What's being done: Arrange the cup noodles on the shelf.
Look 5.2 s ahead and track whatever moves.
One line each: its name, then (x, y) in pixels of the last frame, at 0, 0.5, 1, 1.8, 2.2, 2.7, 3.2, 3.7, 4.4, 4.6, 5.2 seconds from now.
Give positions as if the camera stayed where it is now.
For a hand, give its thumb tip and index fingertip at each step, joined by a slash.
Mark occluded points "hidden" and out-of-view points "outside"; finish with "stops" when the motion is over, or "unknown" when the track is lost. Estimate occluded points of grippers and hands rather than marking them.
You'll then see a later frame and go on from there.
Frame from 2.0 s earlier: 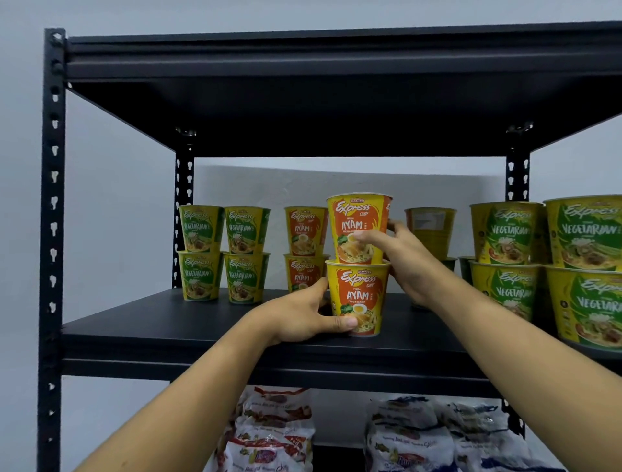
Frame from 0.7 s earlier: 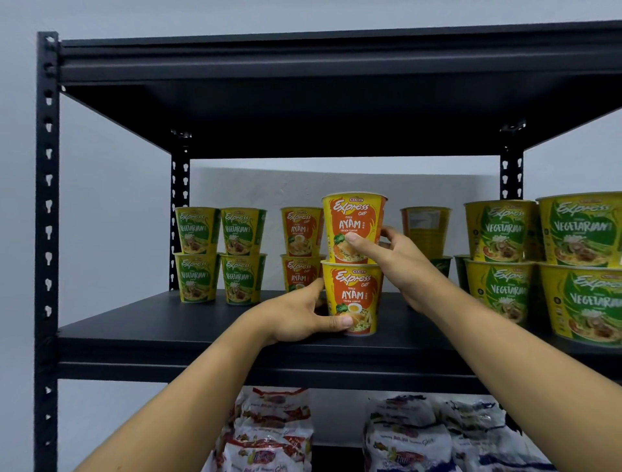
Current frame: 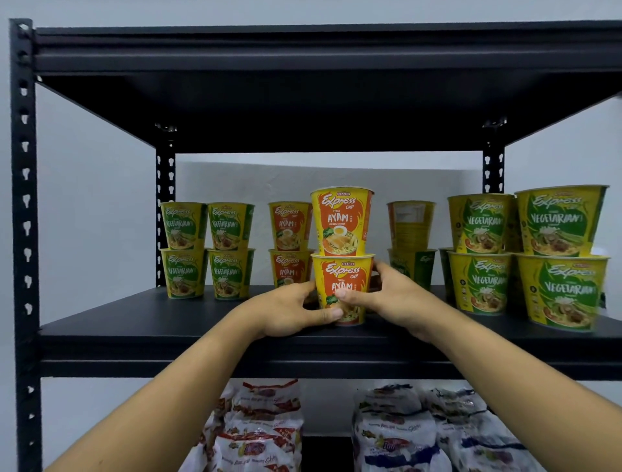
orange Ayam noodle cup: (342, 289) (347, 280) (340, 276) stops
green Vegetarian noodle cup: (481, 224) (481, 224) (481, 224) (481, 224) (481, 224) (481, 224) (481, 224) (481, 224) (486, 224) (485, 224) (463, 224)
green Vegetarian noodle cup: (480, 283) (480, 283) (480, 283) (480, 283) (480, 283) (480, 283) (480, 283) (480, 283) (487, 284) (487, 284) (463, 284)
left hand: (344, 310)/(339, 288) (345, 314)/(328, 309) (345, 313)/(330, 308) (345, 314)/(329, 309) (345, 314)/(330, 308) (344, 315)/(347, 310) (377, 316)/(377, 309) (444, 322)/(443, 317) (512, 270)/(462, 253) (513, 273)/(468, 254) (484, 277)/(447, 254)
right hand: (333, 291)/(353, 261) (338, 286)/(354, 267) (335, 279)/(351, 261) (334, 278)/(351, 269) (353, 300)/(366, 288) (392, 313)/(391, 305) (402, 313)/(404, 314) (466, 320)/(460, 312) (478, 323)/(462, 322) stops

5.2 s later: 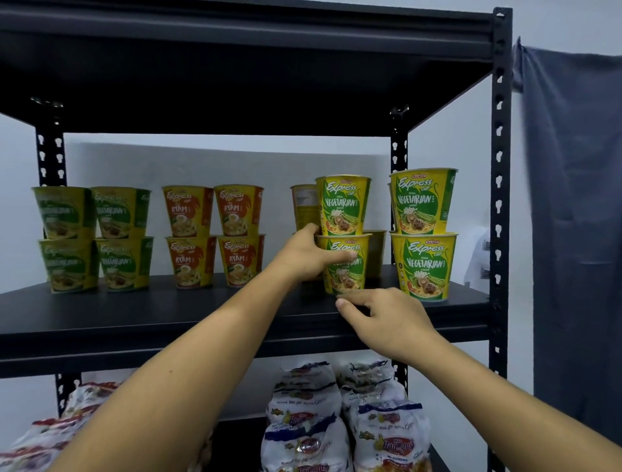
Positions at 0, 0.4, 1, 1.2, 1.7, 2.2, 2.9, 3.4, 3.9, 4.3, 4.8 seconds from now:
green Vegetarian noodle cup: (343, 205) (289, 205) (196, 205) (186, 206) (184, 205) (189, 194) (248, 251) (253, 272) (215, 273) (125, 277) (71, 276)
green Vegetarian noodle cup: (344, 264) (291, 269) (200, 274) (191, 275) (190, 275) (188, 273) (184, 273) (182, 273) (149, 274) (61, 280) (10, 278)
left hand: (357, 256)/(334, 236) (299, 257)/(277, 231) (202, 263)/(187, 234) (190, 263)/(177, 232) (189, 276)/(180, 239) (188, 276)/(178, 239) (185, 277)/(167, 239) (187, 271)/(153, 223) (153, 277)/(119, 229) (60, 283)/(34, 237) outside
right hand: (339, 296)/(335, 297) (319, 297)/(322, 291) (238, 300)/(244, 287) (215, 257)/(227, 254) (158, 203)/(229, 167) (168, 187)/(206, 158) (235, 246)/(269, 215) (238, 273)/(272, 228) (202, 277)/(234, 235) (101, 282)/(150, 238) (38, 283)/(94, 241)

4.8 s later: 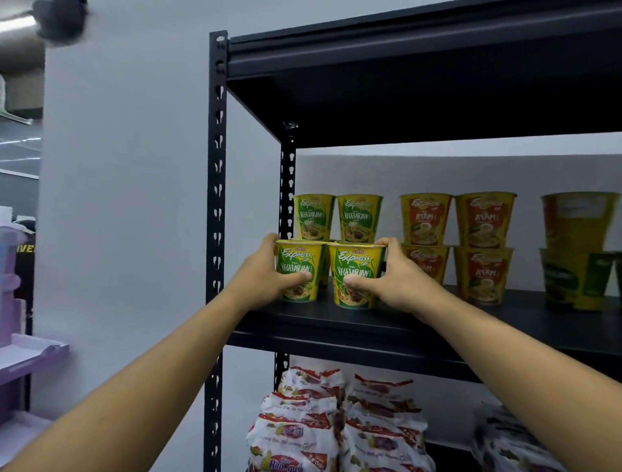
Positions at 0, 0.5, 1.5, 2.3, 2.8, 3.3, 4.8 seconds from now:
left hand: (310, 275)/(284, 237) (310, 272)/(283, 235) (310, 270)/(285, 251) (342, 297)/(334, 297) (506, 322)/(500, 320) outside outside
right hand: (345, 279)/(372, 244) (343, 274)/(376, 234) (341, 272)/(363, 254) (384, 301)/(385, 294) (514, 321)/(510, 317) outside outside

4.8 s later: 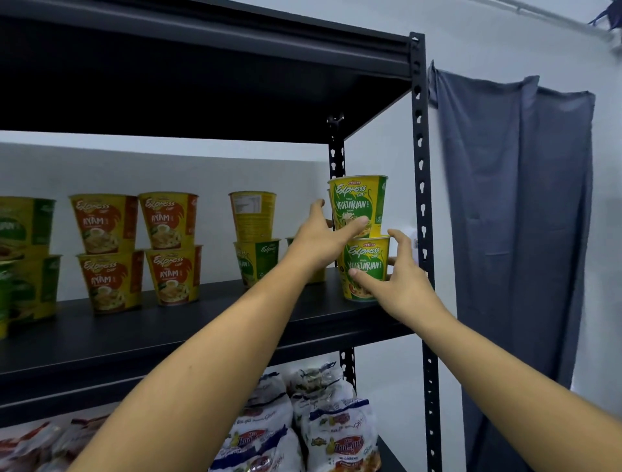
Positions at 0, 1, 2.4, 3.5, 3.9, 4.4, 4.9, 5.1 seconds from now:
green Vegetarian noodle cup: (358, 206) (264, 210) (85, 295) (88, 294) (89, 293) (91, 292) (81, 294) (78, 294)
green Vegetarian noodle cup: (365, 269) (322, 271) (167, 287) (160, 287) (159, 287) (159, 285) (160, 286) (160, 280)
left hand: (367, 216)/(324, 197) (273, 222)/(251, 211) (96, 308)/(49, 277) (78, 306)/(60, 283) (77, 306)/(60, 283) (76, 305)/(58, 283) (53, 283)/(33, 288) (79, 299)/(73, 309)
right hand: (353, 270)/(388, 229) (314, 275)/(343, 235) (142, 303)/(189, 254) (137, 305)/(176, 272) (136, 303)/(167, 283) (140, 308)/(166, 284) (150, 294)/(199, 256) (158, 286)/(196, 257)

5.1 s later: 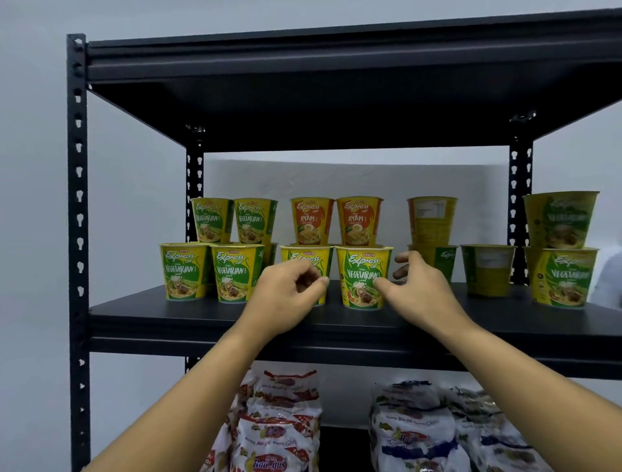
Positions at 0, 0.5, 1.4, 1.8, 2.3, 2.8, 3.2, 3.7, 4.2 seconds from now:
orange Ayam noodle cup: (431, 221) (431, 221) (431, 221) (431, 221) (431, 221) (432, 221) (430, 221) (454, 217) (456, 216)
green Vegetarian noodle cup: (437, 263) (437, 263) (437, 263) (437, 263) (437, 263) (436, 270) (434, 270) (459, 282) (457, 283)
left hand: (326, 279)/(320, 286) (412, 311)/(409, 310) (553, 313)/(527, 300) (549, 313)/(529, 309) (461, 269)/(443, 263) (467, 263)/(429, 248) (468, 263)/(424, 248) (500, 270)/(440, 248) (472, 303)/(446, 267)
right hand: (372, 277)/(396, 256) (437, 312)/(424, 309) (574, 312)/(563, 310) (569, 314)/(551, 316) (481, 305)/(469, 301) (478, 304)/(464, 298) (478, 304)/(468, 293) (482, 304)/(475, 267) (491, 299)/(469, 267)

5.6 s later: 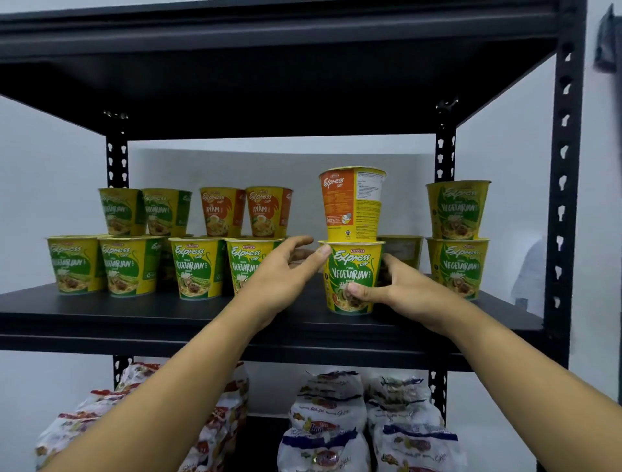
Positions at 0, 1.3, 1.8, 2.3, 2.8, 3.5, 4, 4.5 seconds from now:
left hand: (334, 246)/(316, 236) (356, 211)/(319, 187) (350, 207)/(321, 186) (350, 199)/(320, 181) (355, 211)/(336, 191) (349, 212)/(344, 199) (355, 215)/(347, 200) (360, 216)/(337, 197)

